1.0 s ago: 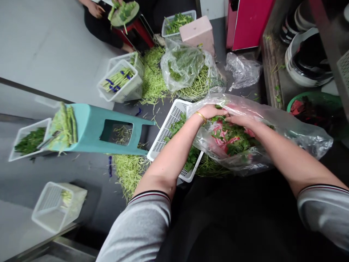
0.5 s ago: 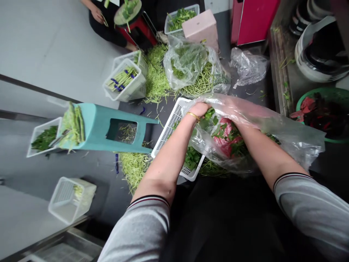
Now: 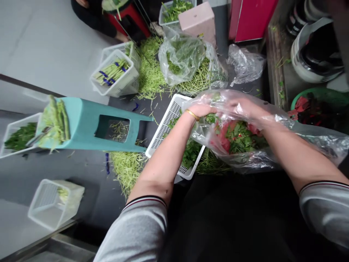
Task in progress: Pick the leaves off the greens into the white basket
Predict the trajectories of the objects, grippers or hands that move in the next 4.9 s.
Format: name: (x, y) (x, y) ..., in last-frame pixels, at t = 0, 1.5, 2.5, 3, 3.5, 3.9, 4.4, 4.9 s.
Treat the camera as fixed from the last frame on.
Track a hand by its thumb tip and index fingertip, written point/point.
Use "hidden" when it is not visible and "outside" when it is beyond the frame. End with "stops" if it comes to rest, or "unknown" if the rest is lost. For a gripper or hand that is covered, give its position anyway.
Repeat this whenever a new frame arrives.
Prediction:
bunch of leafy greens: (210, 116) (232, 134) (237, 134) (212, 131) (212, 136) (221, 140) (228, 136) (215, 140)
left hand: (219, 112)/(221, 105) (232, 136)/(231, 133) (245, 133)/(241, 129) (218, 127)/(217, 123) (218, 134)/(217, 130) (225, 138)/(225, 137) (237, 131)/(235, 128) (226, 136)/(223, 135)
right hand: (226, 108)/(226, 109) (245, 143)/(245, 143) (244, 135)/(248, 137) unknown

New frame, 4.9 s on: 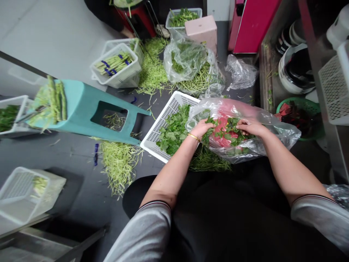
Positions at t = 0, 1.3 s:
right hand: (234, 127)/(237, 129) (233, 138)/(231, 137)

